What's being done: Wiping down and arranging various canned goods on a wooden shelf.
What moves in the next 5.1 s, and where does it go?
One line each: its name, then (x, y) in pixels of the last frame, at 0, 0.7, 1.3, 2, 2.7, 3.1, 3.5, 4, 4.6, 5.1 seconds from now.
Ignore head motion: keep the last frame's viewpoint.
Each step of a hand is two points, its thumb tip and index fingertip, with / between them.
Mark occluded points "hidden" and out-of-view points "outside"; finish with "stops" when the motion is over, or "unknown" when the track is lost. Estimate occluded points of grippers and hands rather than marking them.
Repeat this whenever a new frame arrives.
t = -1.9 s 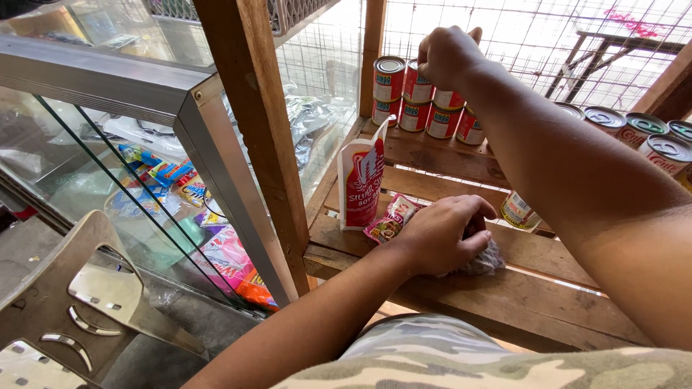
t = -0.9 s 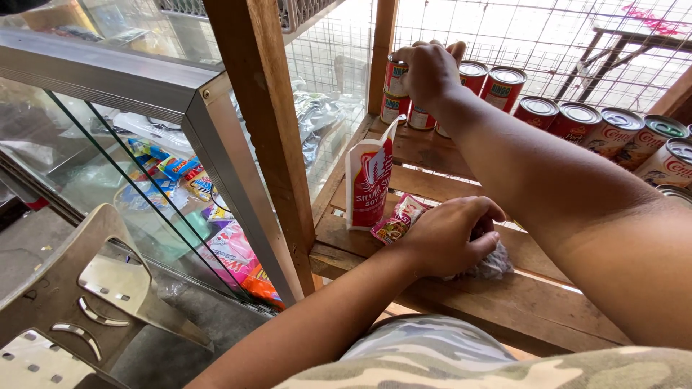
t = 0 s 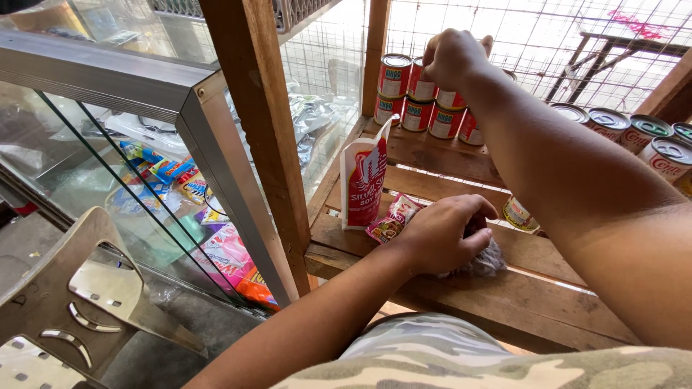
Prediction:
small red Bingo can: (422, 82) (424, 55) (396, 106) (395, 126) (403, 123) stops
crumpled gray rag: (486, 259) (485, 259) (481, 258) (480, 256) (484, 247) (485, 236) (540, 278) (529, 177) (556, 197) (578, 210)
small yellow-labeled can: (520, 215) (520, 215) (520, 215) (520, 215) (520, 215) (520, 215) (520, 215) hidden hidden (568, 214)
left hand: (491, 234)/(489, 214) (489, 234)/(489, 215) (484, 233)/(484, 213) (482, 232)/(484, 207) (486, 232)/(486, 209) (490, 221)/(484, 219) (511, 205)/(528, 212) (532, 217)/(520, 191) (547, 234)/(536, 201) (549, 237)/(544, 201)
right hand: (425, 73)/(425, 68) (432, 47)/(434, 44) (404, 100)/(408, 98) (399, 128)/(404, 110) (422, 133)/(430, 123) (501, 203)/(498, 183) (546, 249)/(551, 219) (530, 184)/(544, 154) (545, 201)/(557, 152) (560, 216)/(575, 165)

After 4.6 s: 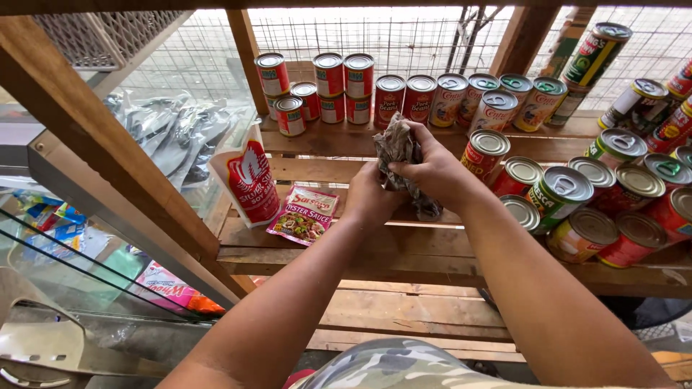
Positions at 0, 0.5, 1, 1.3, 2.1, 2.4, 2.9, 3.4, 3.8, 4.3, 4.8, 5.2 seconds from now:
crumpled gray rag: (400, 160) (418, 167) (417, 161) (406, 162) (411, 165) (415, 167) (411, 166) (413, 160) (405, 159) (408, 162) (414, 167) (411, 159)
left hand: (408, 192)/(396, 166) (409, 194)/(399, 164) (404, 191)/(396, 161) (401, 188)/(396, 164) (403, 189)/(399, 161) (405, 195)/(403, 161) (402, 193)/(399, 161) (397, 195)/(393, 162) (396, 199)/(388, 161) (396, 199)/(386, 162) (402, 199)/(393, 162) (395, 194)/(389, 160)
right hand: (391, 166)/(392, 123) (405, 175)/(411, 129) (406, 160)/(419, 124) (392, 165)/(408, 129) (404, 162)/(425, 128) (402, 174)/(410, 136) (404, 175)/(406, 133) (413, 160)/(423, 122) (398, 159)/(415, 121) (394, 165)/(408, 128) (401, 174)/(407, 137) (403, 160)/(412, 129)

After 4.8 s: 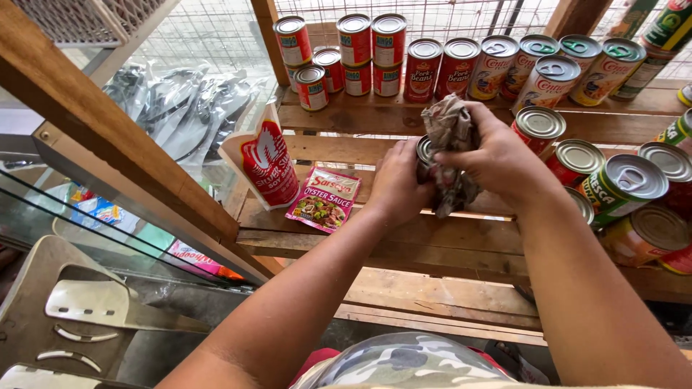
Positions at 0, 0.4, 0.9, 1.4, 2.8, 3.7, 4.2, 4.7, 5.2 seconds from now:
crumpled gray rag: (450, 146) (446, 136) (448, 138) (451, 144) (406, 166) (444, 177) (497, 168) (477, 158) (441, 168)
small yellow-labeled can: (428, 157) (431, 153) (430, 153) (429, 155) (387, 216) (412, 196) (430, 197) (444, 203) (431, 204)
left hand: (434, 181)/(425, 138) (426, 175)/(421, 136) (426, 176)/(421, 137) (427, 175)/(422, 137) (391, 159)/(426, 162) (407, 175)/(443, 199) (424, 188)/(417, 182) (451, 230)/(444, 186) (439, 231)/(433, 188)
right hand: (434, 155)/(443, 110) (437, 137)/(450, 99) (438, 144)/(447, 105) (439, 150)/(448, 111) (386, 189)/(402, 152) (424, 174)/(433, 148) (486, 154)/(486, 148) (460, 153)/(462, 153) (425, 182)/(424, 154)

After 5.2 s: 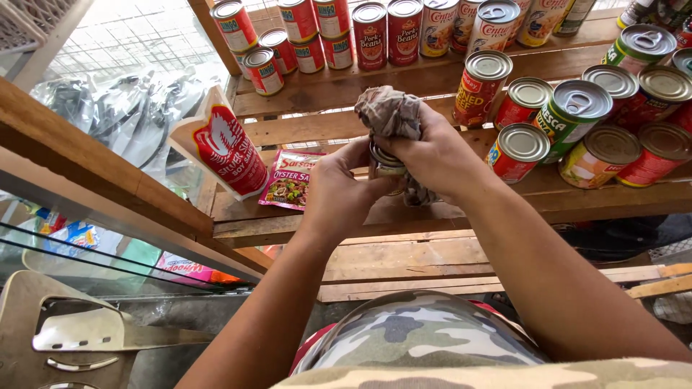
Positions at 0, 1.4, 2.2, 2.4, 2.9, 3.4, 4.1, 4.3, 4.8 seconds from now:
crumpled gray rag: (391, 121) (397, 156) (396, 158) (395, 159) (399, 160) (397, 161) (398, 156) (400, 157) (484, 111)
small yellow-labeled can: (387, 158) (341, 66) (310, 67) (277, 47) (249, 36) stops
small red Bingo can: (516, 151) (516, 151) (516, 151) (516, 151) (516, 151) (516, 151) (516, 151) (516, 151) (492, 152)
left hand: (398, 182)/(387, 143) (353, 78)/(328, 55) (327, 82)/(299, 76) (299, 61)/(258, 53) (270, 48)/(229, 49) (270, 57)/(231, 54) (304, 86)/(297, 88) (350, 96)/(350, 115) (459, 144)/(466, 133)
right hand: (378, 137)/(374, 112) (400, 168)/(410, 132) (398, 170)/(408, 135) (398, 170)/(407, 135) (402, 171)/(410, 137) (399, 172)/(407, 138) (402, 164)/(411, 132) (405, 164)/(415, 130) (499, 123)/(513, 86)

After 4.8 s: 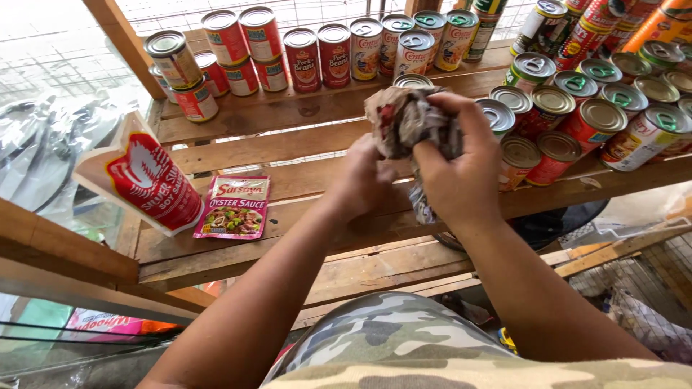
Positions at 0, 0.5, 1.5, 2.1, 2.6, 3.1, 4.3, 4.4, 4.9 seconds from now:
crumpled gray rag: (409, 128) (406, 137) (343, 130) (312, 165) (295, 119) (351, 105) (330, 172) stops
small red Bingo can: (422, 166) (401, 166) (355, 182) hidden hidden (320, 156) (231, 99) (230, 97) (236, 97)
left hand: (393, 158)/(399, 147) (414, 177)/(400, 129) (371, 206)/(360, 152) (314, 131)/(342, 136) (294, 135)/(344, 132) (283, 127)/(323, 139) (247, 104)/(220, 86) (256, 102)/(229, 95) (242, 107)/(220, 90)
right hand: (423, 138)/(430, 104) (420, 157)/(425, 116) (341, 133)/(329, 113) (296, 174)/(301, 138) (302, 129)/(308, 86) (341, 94)/(345, 90) (325, 174)/(332, 151) stops

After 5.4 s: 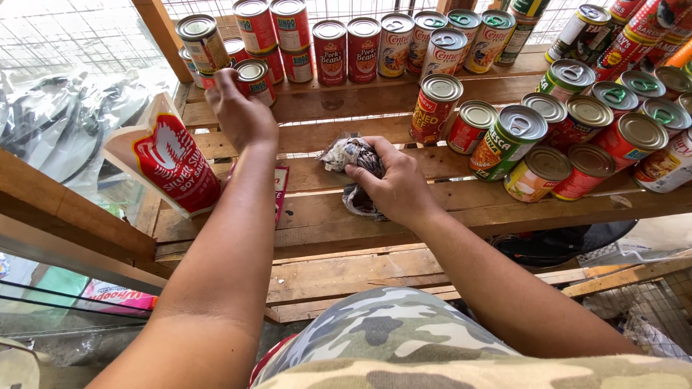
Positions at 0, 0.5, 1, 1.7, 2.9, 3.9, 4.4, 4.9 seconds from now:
small red Bingo can: (211, 82) (221, 72) (211, 75) (212, 82) stops
crumpled gray rag: (354, 165) (354, 165) (356, 164) (414, 145) (355, 138) (380, 140) (396, 125) (411, 118)
small red Bingo can: (255, 83) (254, 74) (244, 74) stops
Holiday corned beef can: (435, 108) (435, 108) (435, 108) (435, 108) (371, 170) (374, 175) (376, 176) (359, 138)
left hand: (247, 100)/(240, 78) (278, 83)/(182, 66) (269, 81)/(178, 76) (396, 96)/(391, 80) (355, 125)/(382, 120) (388, 204)/(382, 186) (357, 151)/(386, 172) (337, 120)/(374, 144)
right hand: (349, 168)/(357, 147) (350, 168)/(358, 146) (351, 167)/(359, 146) (413, 142)/(421, 125) (378, 168)/(375, 112) (369, 117)/(361, 131) (406, 117)/(385, 117) (401, 100)/(392, 86)

